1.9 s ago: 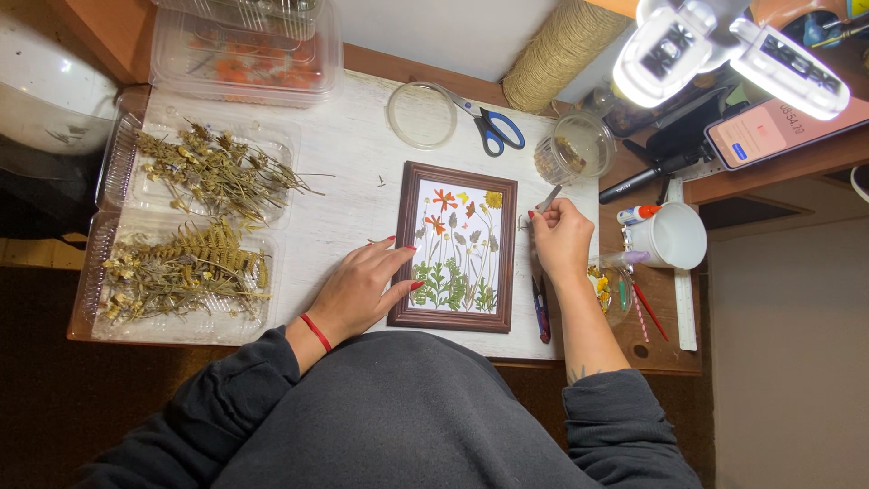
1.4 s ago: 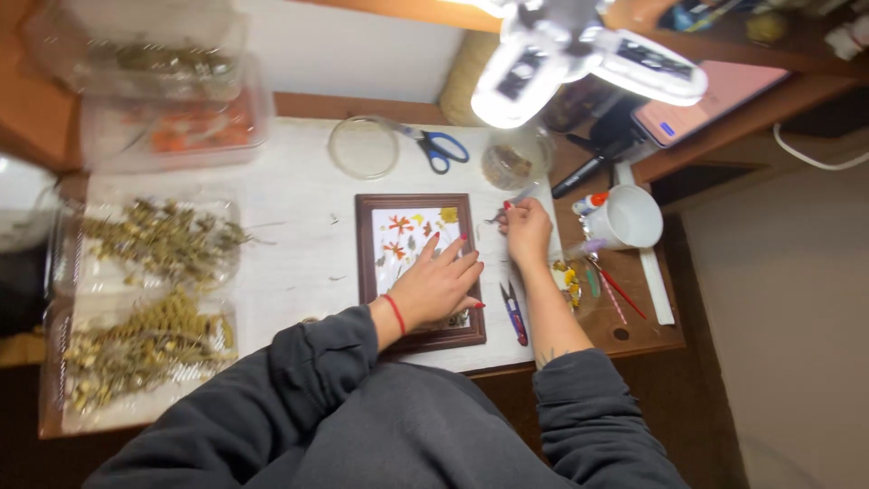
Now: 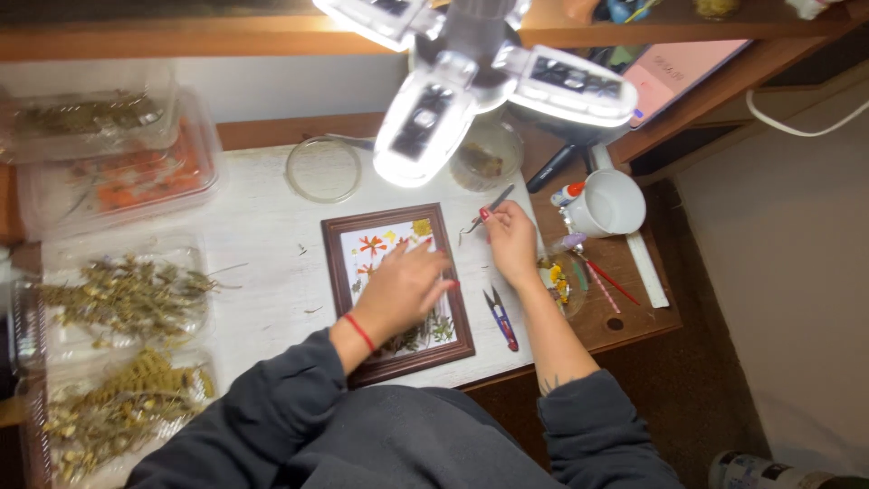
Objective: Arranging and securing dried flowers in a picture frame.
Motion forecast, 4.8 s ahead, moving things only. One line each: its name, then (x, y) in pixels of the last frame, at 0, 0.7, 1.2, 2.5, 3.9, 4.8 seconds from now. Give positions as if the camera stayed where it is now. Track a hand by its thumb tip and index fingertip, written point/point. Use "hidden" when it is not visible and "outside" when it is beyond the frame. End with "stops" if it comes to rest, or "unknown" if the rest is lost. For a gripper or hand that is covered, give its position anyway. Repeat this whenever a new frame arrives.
wooden picture frame with pressed flowers: (396, 291) (396, 291) (396, 291) (396, 291) (393, 298) (391, 254)
curved metal tweezers: (487, 211) (395, 273) (395, 274) (379, 295) (464, 300) (465, 262)
left hand: (451, 284)/(446, 266) (341, 345)/(344, 324) (359, 350)/(359, 322) (364, 354)/(354, 316) (324, 333)/(337, 317) (332, 301)/(324, 276)
right hand: (486, 216)/(487, 214) (390, 280)/(397, 281) (389, 282)/(396, 283) (384, 308)/(387, 304) (468, 289)/(462, 294) (474, 250)/(461, 249)

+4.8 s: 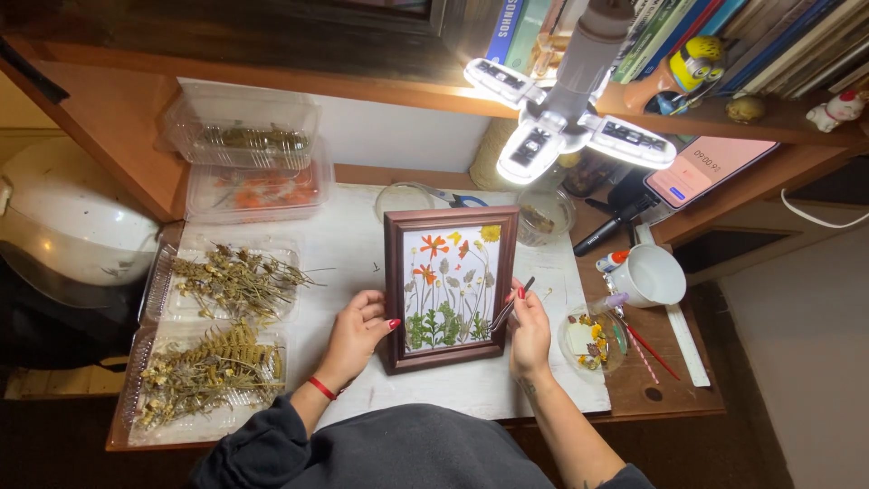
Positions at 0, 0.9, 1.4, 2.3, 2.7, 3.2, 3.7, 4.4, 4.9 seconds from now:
wooden picture frame with pressed flowers: (449, 287) (443, 252) (405, 235) (321, 225) (339, 216) (308, 208) (328, 210) (329, 217) (330, 265)
curved metal tweezers: (512, 304) (504, 268) (481, 258) (482, 291) (481, 299) stops
left hand: (393, 321)/(390, 298) (388, 274)/(390, 262) (348, 259)/(351, 245) (255, 255)/(257, 239) (277, 244)/(280, 231) (252, 238)/(254, 227) (271, 240)/(267, 228) (273, 245)/(272, 232) (271, 293)/(255, 282)
right hand: (521, 295)/(509, 293) (504, 265)/(496, 261) (487, 248)/(474, 253) (490, 303)/(486, 288) (480, 310)/(484, 296) stops

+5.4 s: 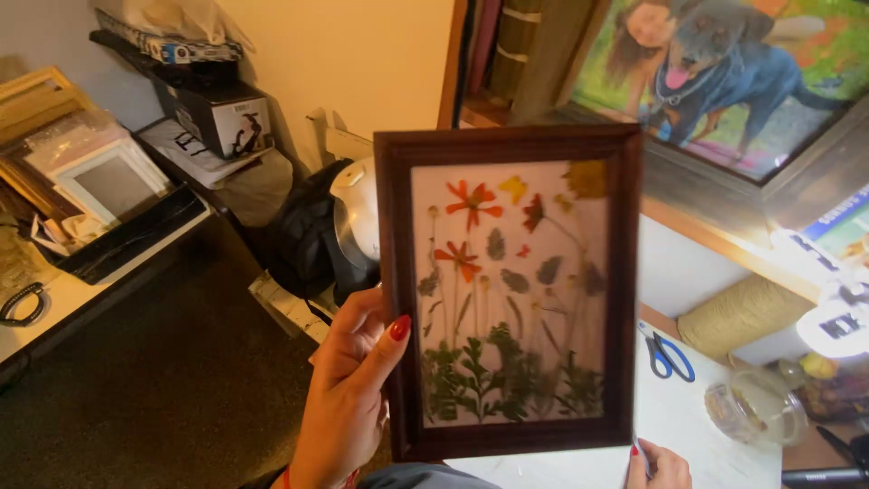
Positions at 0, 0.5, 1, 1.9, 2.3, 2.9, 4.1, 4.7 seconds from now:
wooden picture frame with pressed flowers: (509, 292) (512, 346) (552, 392) (588, 410) (585, 409) (580, 403) stops
curved metal tweezers: (639, 450) (630, 431) (617, 436) (672, 448) stops
small roll of white tape: (508, 410) (508, 410) (508, 410) hidden hidden (482, 441) outside outside
left hand: (401, 320)/(412, 292) (445, 334)/(448, 322) (508, 366)/(512, 367) (540, 389)/(542, 383) (540, 391)/(527, 371) (483, 462)/(490, 414) outside outside
right hand: (634, 448)/(640, 440) (634, 441)/(631, 428) (619, 465)/(618, 442) (662, 471)/(665, 458) (646, 469)/(652, 452) outside outside outside

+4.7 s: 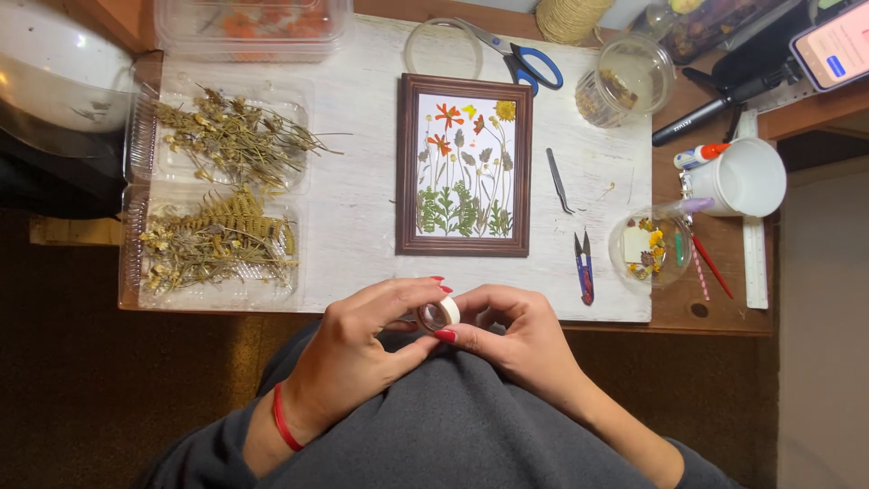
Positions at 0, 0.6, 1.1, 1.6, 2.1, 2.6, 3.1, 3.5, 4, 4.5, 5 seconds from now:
small roll of white tape: (439, 312) (436, 331) stops
left hand: (436, 341)/(442, 290) (444, 355)/(452, 309) (441, 350)/(454, 304) (441, 353)/(454, 309) (439, 355)/(453, 315) (442, 350)/(454, 309) (440, 359)/(453, 308) (439, 361)/(441, 330) (436, 363)/(439, 330) (442, 358)/(448, 329) (444, 356)/(453, 323)
right hand: (451, 332)/(446, 315) (464, 337)/(465, 323) (467, 338)/(465, 325) (464, 336)/(462, 326) (462, 341)/(462, 333) (459, 333)/(465, 324) (454, 336)/(465, 329) (458, 339)/(457, 330) (453, 335)/(453, 329) (455, 341)/(463, 324) (454, 329)/(457, 321)

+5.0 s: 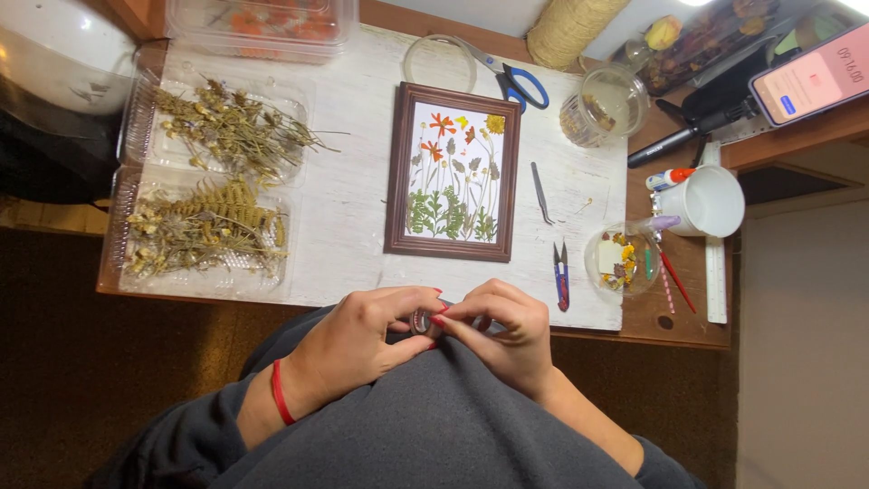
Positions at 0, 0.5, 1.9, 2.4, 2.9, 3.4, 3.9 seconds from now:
blue and red thread snips: (561, 277) (561, 277) (511, 338) (492, 325) (476, 323) (469, 320) (467, 320)
right hand: (444, 321)/(448, 312) (528, 266)/(535, 250) (503, 317)/(475, 287) (503, 325)/(492, 300) (471, 323)/(479, 317) (458, 320)/(467, 313) (457, 321)/(467, 312)

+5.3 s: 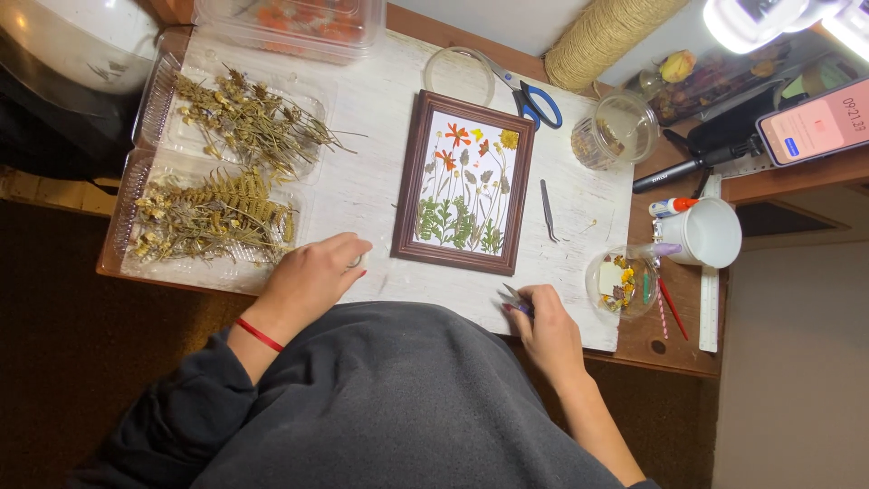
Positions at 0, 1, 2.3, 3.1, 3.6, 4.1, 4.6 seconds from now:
blue and red thread snips: (520, 303) (542, 316) stops
left hand: (364, 267)/(367, 245) (408, 273)/(425, 249) (406, 280)/(426, 249) stops
right hand: (512, 309)/(524, 295) (449, 265)/(423, 259) stops

